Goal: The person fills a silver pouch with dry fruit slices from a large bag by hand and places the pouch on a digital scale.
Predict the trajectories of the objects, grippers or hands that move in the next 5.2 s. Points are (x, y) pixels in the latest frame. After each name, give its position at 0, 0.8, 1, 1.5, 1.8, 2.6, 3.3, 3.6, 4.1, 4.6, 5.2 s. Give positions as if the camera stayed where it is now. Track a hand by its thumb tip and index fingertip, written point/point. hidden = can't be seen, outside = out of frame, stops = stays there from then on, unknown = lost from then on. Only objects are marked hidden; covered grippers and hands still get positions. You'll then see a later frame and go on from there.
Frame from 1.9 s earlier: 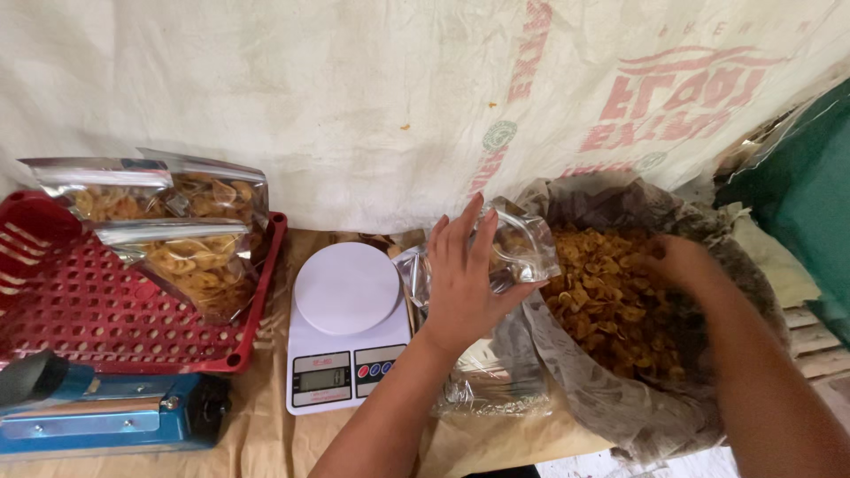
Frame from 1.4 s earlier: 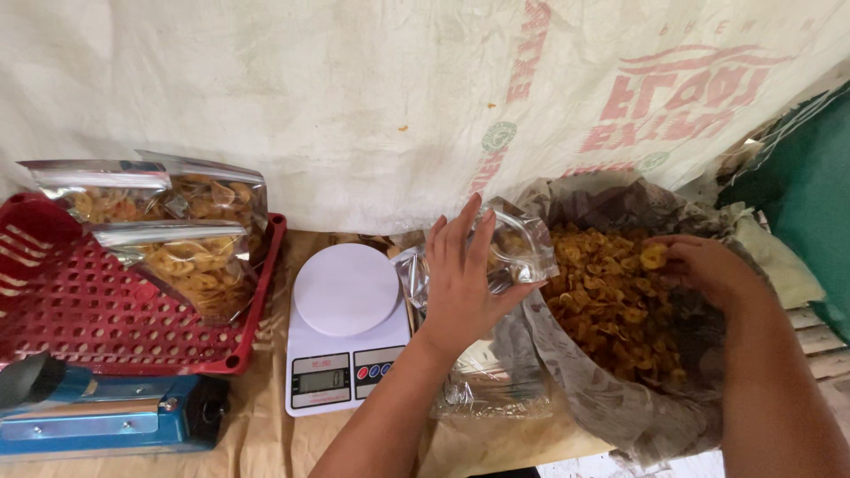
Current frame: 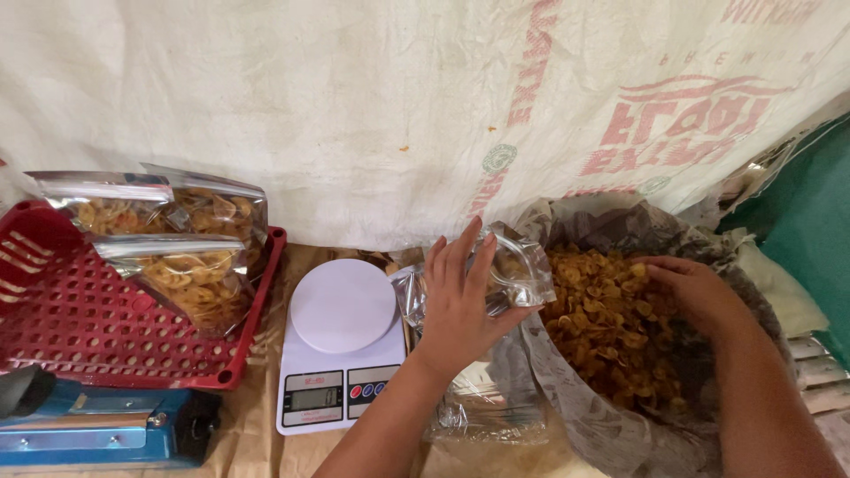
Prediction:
left hand: (535, 307)/(490, 235) (534, 311)/(498, 239) (534, 315)/(501, 241) (535, 313)/(499, 242) (537, 312)/(500, 241) (536, 314)/(504, 240) (535, 315)/(501, 242) (540, 322)/(523, 247) (535, 304)/(474, 233) (532, 310)/(474, 239) (534, 315)/(494, 240)
right hand: (649, 267)/(637, 262) (646, 267)/(640, 260) (623, 270)/(618, 255) (624, 264)/(614, 257) (637, 253)/(623, 246) (613, 261)/(607, 260) (596, 292)/(606, 294) (583, 258)/(602, 256) (581, 242)/(578, 232) (601, 291)/(602, 283) (593, 235)/(584, 226)

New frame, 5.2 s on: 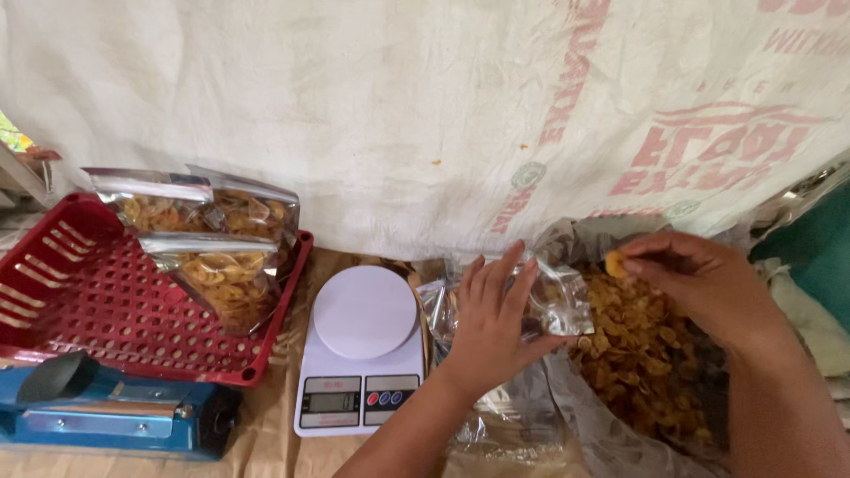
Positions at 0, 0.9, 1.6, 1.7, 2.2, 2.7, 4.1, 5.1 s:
right hand: (631, 261)/(621, 252) (616, 312)/(617, 306) (626, 345)/(626, 332) (644, 335)/(641, 326) (642, 304)/(629, 302) (642, 323)/(640, 323) (586, 281)/(593, 275) (657, 266)/(665, 261)

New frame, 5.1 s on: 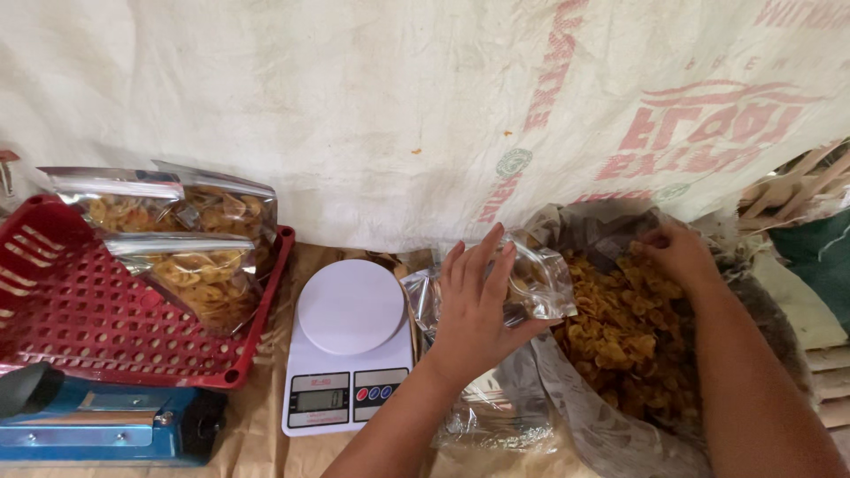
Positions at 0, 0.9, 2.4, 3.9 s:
left hand: (551, 324)/(511, 245) (551, 321)/(513, 242) (541, 305)/(490, 236) (545, 316)/(516, 244)
right hand: (639, 246)/(647, 240) (625, 236)/(623, 229) (627, 343)/(623, 330) (601, 259)/(613, 250)

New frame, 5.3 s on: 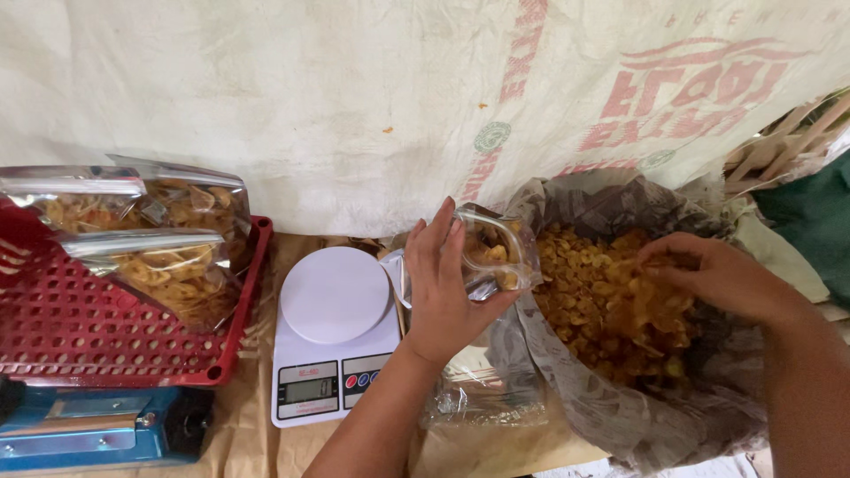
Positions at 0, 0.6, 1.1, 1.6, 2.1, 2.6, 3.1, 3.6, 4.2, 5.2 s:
left hand: (521, 287)/(458, 223) (521, 287)/(457, 223) (524, 292)/(468, 226) (533, 311)/(504, 234) (520, 284)/(446, 219) (526, 293)/(468, 223) (533, 307)/(492, 229) (526, 287)/(464, 218) (518, 287)/(456, 220) (527, 293)/(473, 225)
right hand: (648, 269)/(643, 263) (612, 312)/(612, 303) (638, 288)/(635, 267) (586, 255)/(586, 246) (629, 271)/(625, 263) (659, 307)/(668, 301) (641, 266)/(631, 256) (567, 254)/(562, 242) (621, 281)/(622, 280) (586, 306)/(586, 300)

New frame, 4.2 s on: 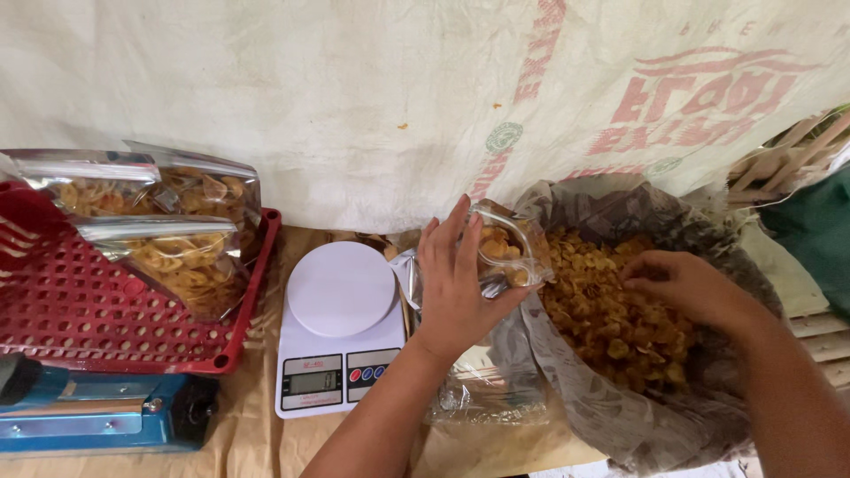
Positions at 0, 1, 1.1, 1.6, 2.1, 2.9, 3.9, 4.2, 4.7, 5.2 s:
silver zip pouch: (489, 254) (495, 261) (496, 262) (502, 264) (498, 263) (523, 210) (541, 210) (530, 262) (534, 269) (486, 225)
left hand: (530, 284)/(475, 215) (538, 291)/(492, 220) (539, 296)/(500, 221) (549, 299)/(500, 227) (541, 297)/(490, 223) (426, 272)/(432, 261) (487, 286)/(436, 257) (523, 310)/(505, 230) (525, 288)/(527, 265) (492, 241)/(475, 234)
right hand: (628, 284)/(628, 283) (592, 307)/(591, 302) (596, 294)/(598, 289) (598, 255)/(600, 244) (617, 236)/(618, 228) (577, 190)/(582, 176) (571, 180)/(579, 170) (558, 217)/(567, 201) (556, 227)/(546, 211) (553, 282)/(554, 235)

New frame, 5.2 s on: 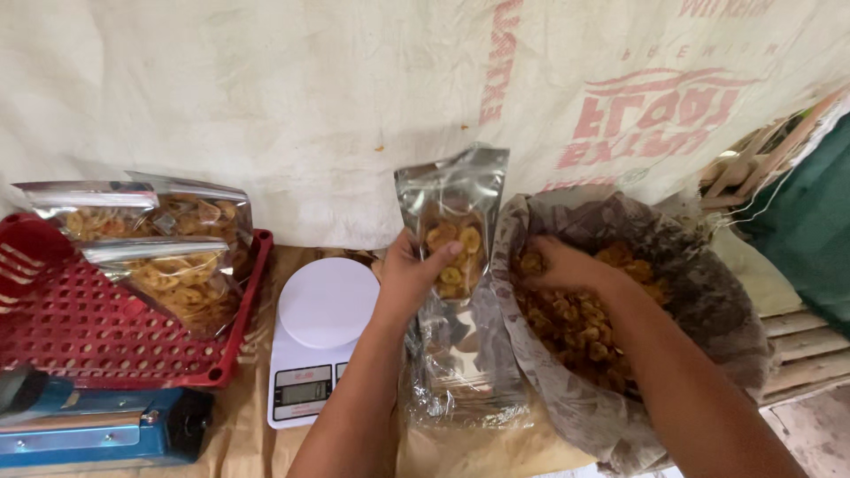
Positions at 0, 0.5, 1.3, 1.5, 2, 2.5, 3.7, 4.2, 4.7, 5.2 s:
silver zip pouch: (452, 228) (451, 234) (456, 238) (456, 237) (454, 237) (456, 237) (457, 253) (448, 259) (452, 259) (441, 265)
dried fruit slice: hidden hidden hidden hidden hidden hidden (477, 209) (545, 220) hidden hidden
left hand: (457, 242)/(442, 237) (454, 251)/(442, 246) (459, 255)/(446, 244) (459, 257)/(450, 243) (457, 254)/(447, 237) (456, 255)/(447, 235) (461, 273)/(444, 234) (441, 252)/(434, 253) (430, 252)/(437, 244) (430, 280)/(447, 198)
right hand: (527, 281)/(526, 237) (602, 281)/(586, 267) (569, 259)/(559, 255) (568, 246)/(558, 256) (571, 261)/(556, 251) (581, 278)/(575, 266) (482, 202)/(479, 188) (552, 212)/(553, 205) (496, 224)/(484, 217) (475, 222)/(459, 217)

